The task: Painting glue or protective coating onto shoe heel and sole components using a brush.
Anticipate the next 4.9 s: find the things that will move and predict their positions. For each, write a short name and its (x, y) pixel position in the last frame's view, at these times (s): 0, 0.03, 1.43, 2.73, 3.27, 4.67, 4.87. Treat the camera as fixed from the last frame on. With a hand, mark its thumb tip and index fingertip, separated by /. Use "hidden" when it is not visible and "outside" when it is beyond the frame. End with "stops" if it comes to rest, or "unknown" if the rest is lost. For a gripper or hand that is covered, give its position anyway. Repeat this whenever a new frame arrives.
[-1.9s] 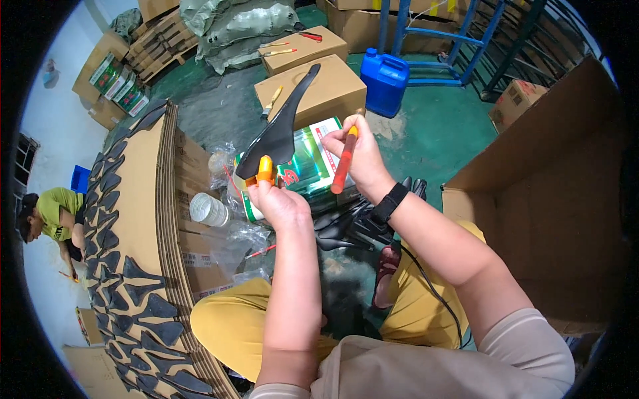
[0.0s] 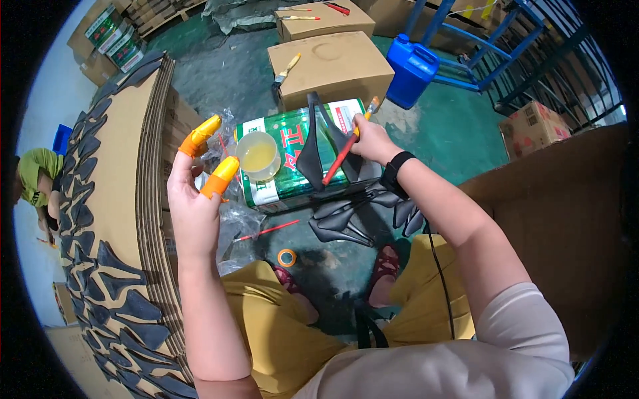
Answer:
red-handled glue brush: (349, 144) (348, 144) (374, 66) (382, 66) stops
left hand: (232, 166)/(209, 129) (232, 166)/(209, 129) (246, 180)/(234, 153) (383, 177)/(338, 71) (459, 293)/(470, 236) (393, 392)/(413, 305) (360, 353)/(387, 300)
right hand: (350, 146)/(355, 128) (350, 145)/(355, 128) (369, 60)/(371, 59) (342, 67)/(346, 63) (321, 144)/(322, 132) (411, 141)/(391, 137) (425, 157)/(405, 153)

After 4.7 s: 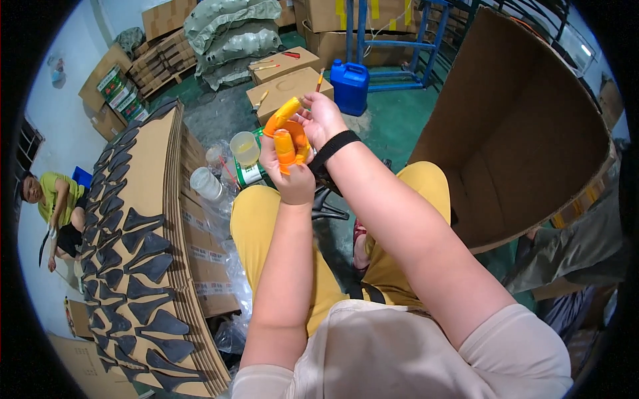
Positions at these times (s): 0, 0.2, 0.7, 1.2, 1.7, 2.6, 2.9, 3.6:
left hand: (280, 147)/(287, 116) (269, 143)/(279, 121) (287, 152)/(287, 129) (323, 141)/(309, 120) (298, 131)/(293, 109) (265, 133)/(276, 123) (240, 117)/(265, 101) (239, 94)/(264, 87)
right hand: (308, 94)/(302, 99) (315, 98)/(309, 102) (323, 123)/(323, 114) (340, 104)/(349, 97) (328, 111)/(337, 102) (327, 199)/(323, 156) (319, 242)/(328, 241) (302, 266)/(268, 249)

